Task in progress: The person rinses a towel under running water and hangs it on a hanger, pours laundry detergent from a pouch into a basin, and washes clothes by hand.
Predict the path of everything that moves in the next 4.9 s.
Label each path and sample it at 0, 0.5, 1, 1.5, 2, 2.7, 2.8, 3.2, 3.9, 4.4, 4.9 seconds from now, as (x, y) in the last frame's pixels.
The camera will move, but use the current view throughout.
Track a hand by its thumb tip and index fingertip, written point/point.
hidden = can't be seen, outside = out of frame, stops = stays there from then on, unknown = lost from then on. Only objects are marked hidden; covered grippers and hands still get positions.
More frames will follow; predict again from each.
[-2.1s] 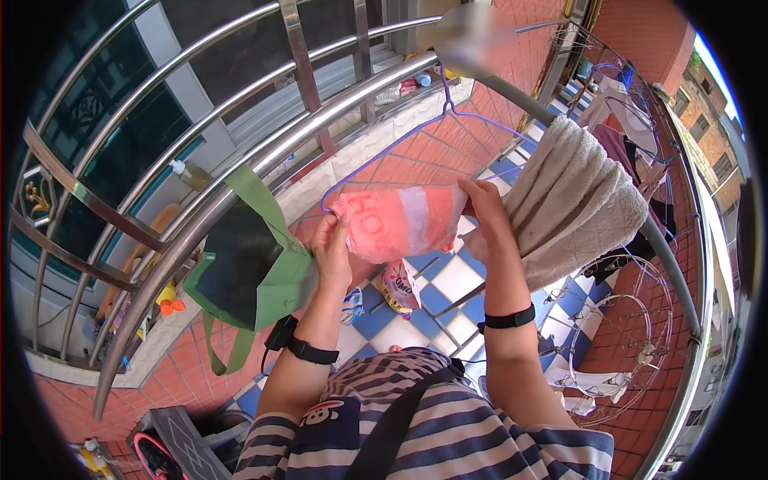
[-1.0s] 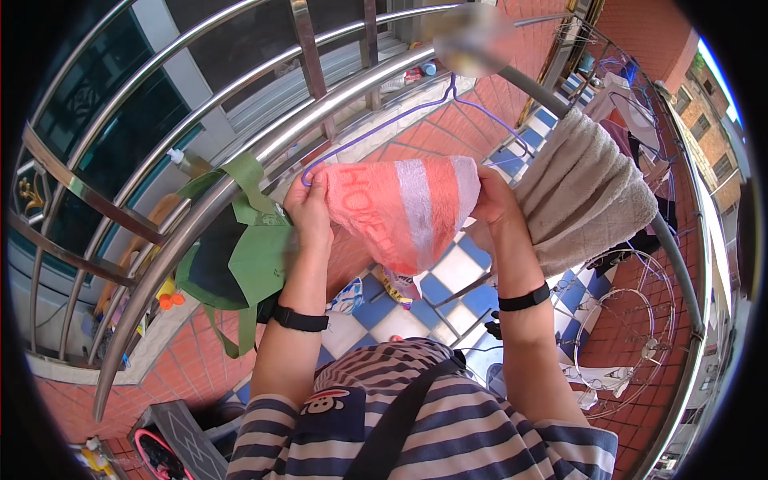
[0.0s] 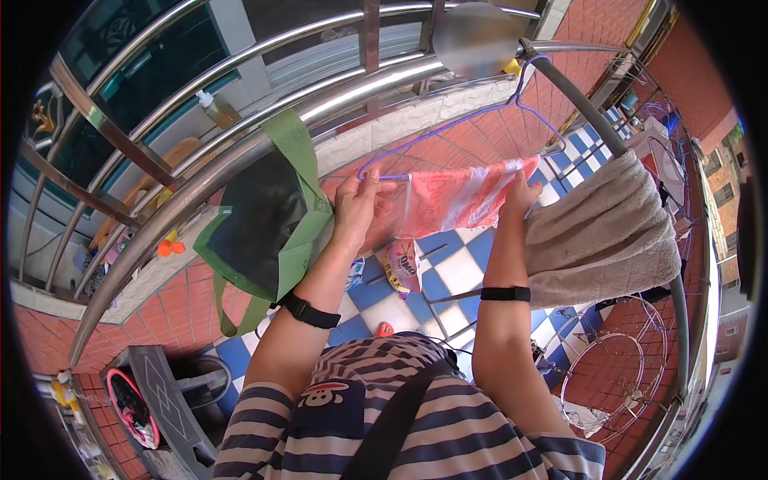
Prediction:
coral towel with white stripes: (466, 198) (399, 262) hidden hidden hidden hidden hidden hidden hidden hidden hidden
left hand: (373, 169)/(375, 165) (284, 366)/(288, 349) (185, 458)/(187, 448) outside (136, 441)/(134, 443) (134, 438)/(135, 437) (120, 435)/(121, 434) unknown
right hand: (521, 165)/(532, 175) (407, 290)/(418, 276) (217, 354)/(220, 350) (106, 403)/(108, 402) (104, 403)/(105, 400) (93, 393)/(95, 391) (92, 392)/(94, 390) (112, 415)/(107, 412) (108, 405)/(107, 404) (134, 405)/(133, 400) (122, 405)/(123, 401)

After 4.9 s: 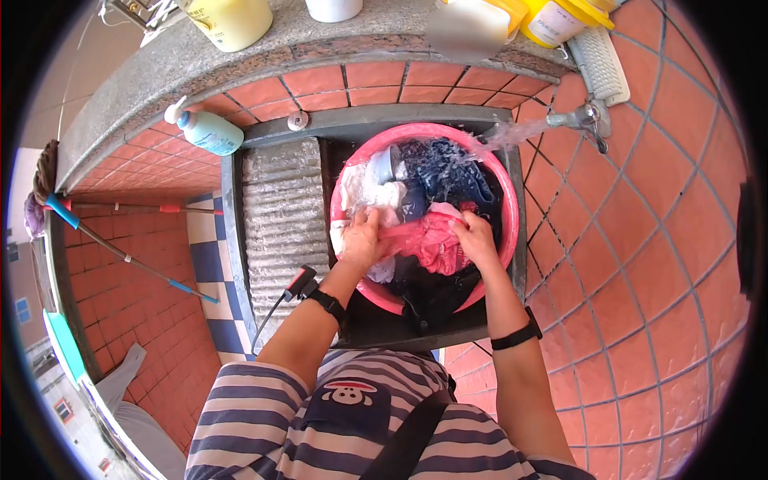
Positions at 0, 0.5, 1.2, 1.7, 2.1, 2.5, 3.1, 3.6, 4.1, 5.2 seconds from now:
pink towel with red trim: (428, 240) (493, 273) (421, 230) (423, 231) (437, 292) (440, 290) (434, 298) (453, 318) (416, 311) (108, 91)
left hand: (386, 236)/(377, 207) (389, 292)/(361, 237) (413, 267)/(399, 236) (411, 229)/(406, 223) (418, 229)/(429, 232) (426, 288)/(456, 288) (400, 253)/(414, 250) (447, 375)/(468, 379) (440, 354)/(439, 343) (124, 100)/(107, 79)
right hand: (449, 224)/(454, 221) (613, 314)/(610, 288) (414, 235)/(419, 221) (426, 221)/(432, 204) (487, 370)/(473, 336) (443, 247)/(428, 234) (499, 274)/(475, 255) (439, 237)/(427, 271) (378, 288)/(392, 293) (420, 291)/(416, 285)

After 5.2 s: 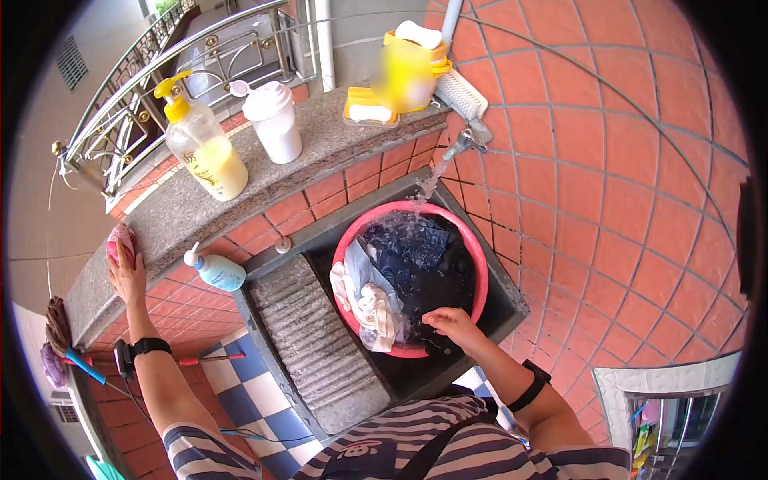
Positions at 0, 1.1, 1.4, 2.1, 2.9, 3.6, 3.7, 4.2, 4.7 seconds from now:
bunch of white, blue and lavender clothes: (367, 298) (367, 298) (367, 298) (367, 298) (366, 288) (387, 295) (400, 299) (412, 279) (407, 287)
left hand: (135, 254)/(116, 234) (291, 425)/(262, 424) (388, 371)/(389, 356) (437, 332)/(428, 319) (385, 288)/(337, 278) (424, 313)/(408, 298) (445, 308)/(433, 295) (437, 292)/(409, 280) (380, 301)/(381, 304)
right hand: (428, 316)/(423, 316) (441, 205)/(440, 206) (488, 266)/(494, 268) outside (542, 378)/(540, 380) (450, 245)/(446, 249) (439, 251)/(435, 252) (435, 293)/(429, 251) (420, 283)/(414, 241)

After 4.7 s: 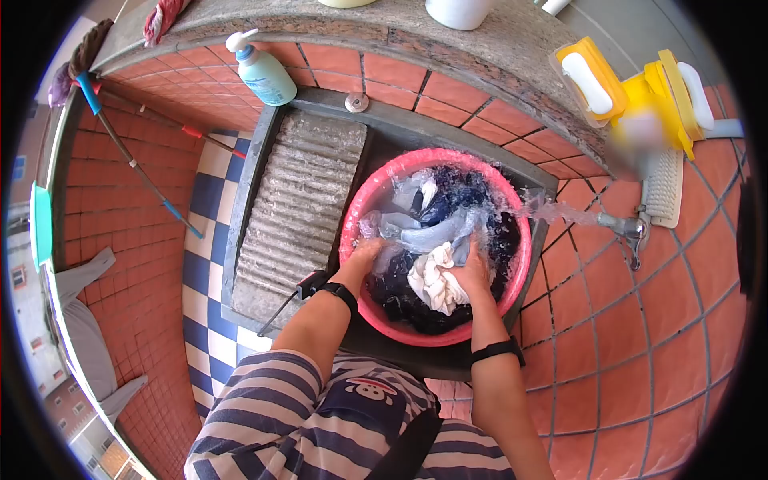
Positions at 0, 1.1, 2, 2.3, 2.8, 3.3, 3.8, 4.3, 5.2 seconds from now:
bunch of white, blue and lavender clothes: (427, 250) (414, 271) (427, 252) (422, 253) (411, 252) (421, 244) (420, 243) (414, 257) (414, 257)
black garment: (414, 305) (414, 305) (438, 306) (447, 309) (493, 300) (465, 274) (473, 283) stops
metal faucet handle: (635, 246) (635, 246) (635, 246) (635, 246) (635, 246) (635, 246) (635, 246) (631, 243) (632, 218)
left hand: (393, 237)/(392, 239) (420, 331)/(425, 294) (411, 244)/(402, 235) (406, 261)/(391, 246) (403, 290)/(389, 257) (421, 276)/(411, 246) (421, 261)/(418, 237) (386, 298)/(395, 271) (327, 308)/(333, 294)
right hand: (441, 265)/(477, 226) (446, 280)/(454, 256) (471, 280)/(502, 273) (487, 286)/(500, 274) (523, 319)/(533, 300) (459, 265)/(469, 243) (497, 259)/(498, 254) (619, 249)/(603, 259) (630, 197)/(608, 215)

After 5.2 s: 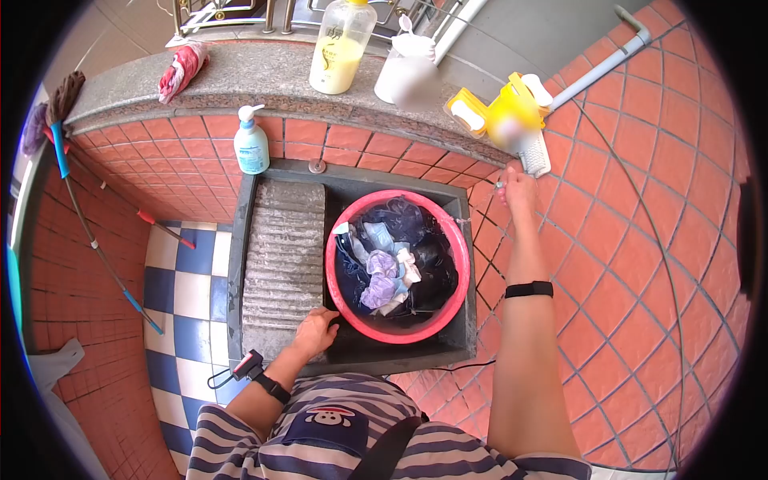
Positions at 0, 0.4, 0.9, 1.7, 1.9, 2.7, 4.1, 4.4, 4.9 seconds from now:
blue and white Walch detergent pouch: hidden hidden hidden hidden hidden outside (380, 465) (397, 460) (420, 463)
left hand: (336, 323)/(337, 311) (341, 328)/(342, 315) (515, 183)/(521, 162) (522, 178)/(527, 162) (514, 167)/(518, 151) (421, 435)/(438, 421) (389, 469)/(401, 463) outside (443, 472)/(446, 455)
right hand: (510, 164)/(502, 180) (478, 245)/(479, 248) (517, 242)/(503, 236) (460, 219)/(457, 219) (439, 299)/(461, 281) outside (388, 479)/outside outside (461, 474)/(464, 474)

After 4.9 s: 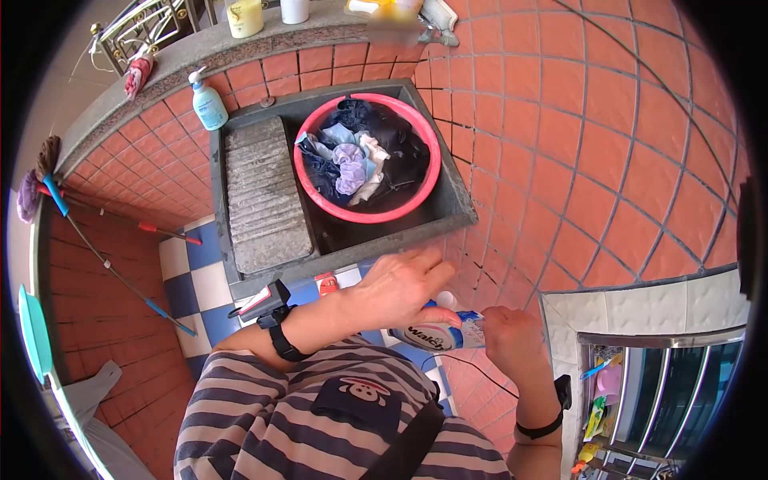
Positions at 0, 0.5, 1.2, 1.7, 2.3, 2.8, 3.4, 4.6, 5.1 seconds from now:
blue and white Walch detergent pouch: (439, 330) (457, 230) (438, 197) (458, 191) (448, 192) (454, 196) (462, 203) (471, 220) (448, 216)
small white screw cap: (445, 300) (449, 178) (418, 116) hidden hidden hidden hidden hidden (395, 214)
left hand: (449, 307)/(442, 278) (458, 192)/(435, 165) (430, 106)/(411, 112) (405, 173)/(420, 191) (407, 191)/(435, 201) (415, 193)/(440, 203) (432, 217)/(450, 219) (431, 228)/(450, 232) (384, 201)/(404, 215)
right hand: (487, 324)/(491, 321) (496, 218)/(500, 210) (486, 170)/(488, 165) (470, 120)/(475, 112) (414, 108)/(420, 106) (419, 113)/(424, 110) (428, 112)/(429, 113) (449, 128)/(455, 127) (475, 161)/(476, 161)

